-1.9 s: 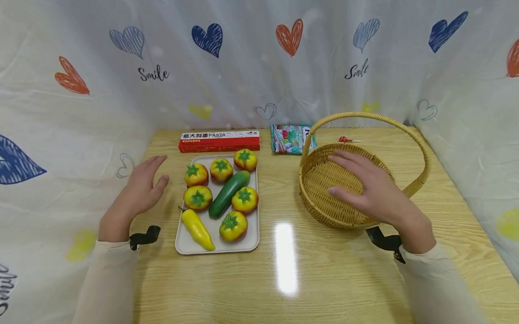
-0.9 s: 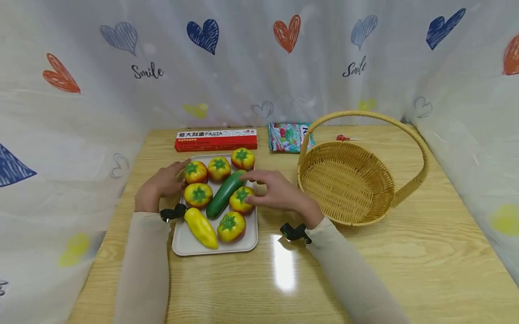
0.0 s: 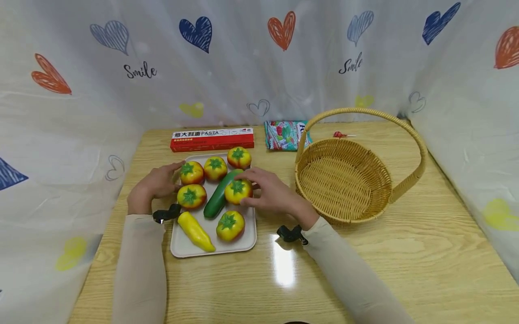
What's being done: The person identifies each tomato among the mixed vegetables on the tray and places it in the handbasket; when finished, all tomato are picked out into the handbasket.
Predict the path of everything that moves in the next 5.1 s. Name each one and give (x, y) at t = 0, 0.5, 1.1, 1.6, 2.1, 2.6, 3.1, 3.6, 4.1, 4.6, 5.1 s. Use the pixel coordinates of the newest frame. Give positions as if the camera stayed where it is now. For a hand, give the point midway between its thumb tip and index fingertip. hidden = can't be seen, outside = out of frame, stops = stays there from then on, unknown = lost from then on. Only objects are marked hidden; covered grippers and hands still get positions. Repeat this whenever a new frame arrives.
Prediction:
yellow-red tomato: (238, 191) (251, 175) (315, 170) (313, 178) (305, 174) stops
yellow-red tomato: (230, 226) (230, 226) (230, 226) (230, 226) (230, 226) (230, 226) (230, 226) (230, 227) (234, 217) (287, 203) (323, 192)
right hand: (235, 191) (251, 175) (315, 168) (314, 174) (308, 175) (264, 203) (227, 220) (230, 225) (233, 215) (289, 200) (325, 191)

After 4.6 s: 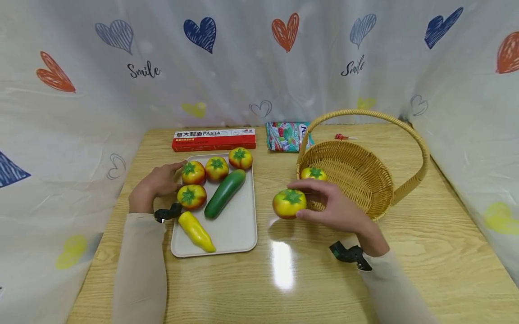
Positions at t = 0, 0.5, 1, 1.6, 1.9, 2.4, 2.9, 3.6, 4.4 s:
yellow-red tomato: (289, 203) (325, 193) (318, 189) stops
yellow-red tomato: (240, 157) (240, 157) (240, 157) (240, 157) (240, 157) (240, 157) (239, 157) (239, 155) (324, 190)
right hand: (291, 201) (327, 192) (319, 188) (320, 182) (289, 177) (244, 154) (234, 150) (239, 154) (327, 191)

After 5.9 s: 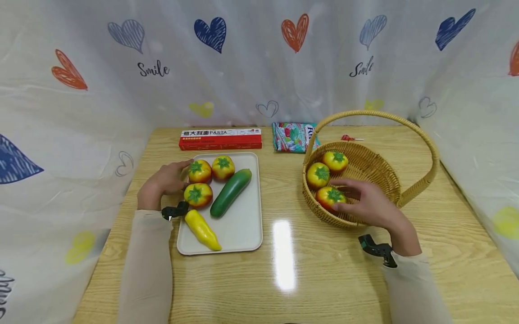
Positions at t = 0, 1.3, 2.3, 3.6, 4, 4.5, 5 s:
yellow-red tomato: (330, 198) (319, 180) stops
yellow-red tomato: (223, 168) (223, 168) (223, 165) (291, 179) (358, 195) (353, 207) (333, 199)
right hand: (330, 195) (239, 161) (219, 163) (292, 178) (356, 195) (351, 207) (332, 201)

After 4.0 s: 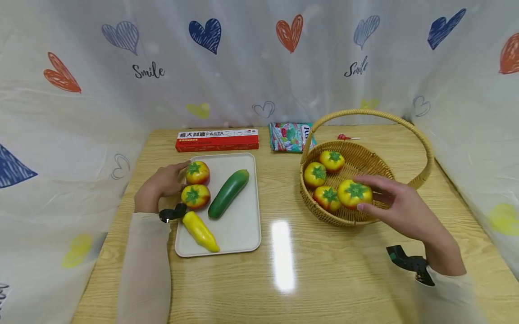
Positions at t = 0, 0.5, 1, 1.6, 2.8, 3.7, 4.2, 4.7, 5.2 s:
yellow-red tomato: (354, 193) (350, 206) (330, 198) stops
yellow-red tomato: (198, 173) (198, 173) (198, 173) (198, 173) (198, 173) (195, 172) (195, 168) (207, 173) (297, 178)
right hand: (353, 194) (348, 206) (329, 200) (331, 194) (228, 174) (192, 174) (190, 168) (206, 172) (298, 178)

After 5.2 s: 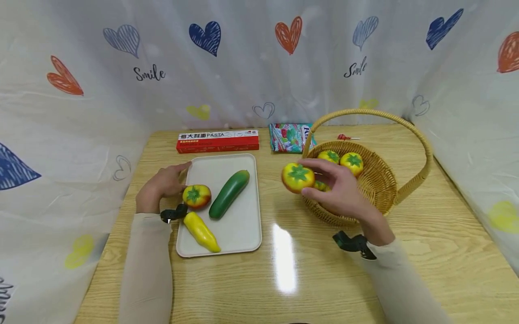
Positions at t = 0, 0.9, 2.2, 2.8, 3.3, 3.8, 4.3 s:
yellow-red tomato: (298, 177) (345, 180) (349, 183) stops
yellow-red tomato: (196, 196) (196, 196) (196, 196) (196, 196) (196, 195) (195, 194) (225, 197)
right hand: (298, 177) (344, 179) (257, 180) (202, 189) (193, 191) (192, 194) (224, 196)

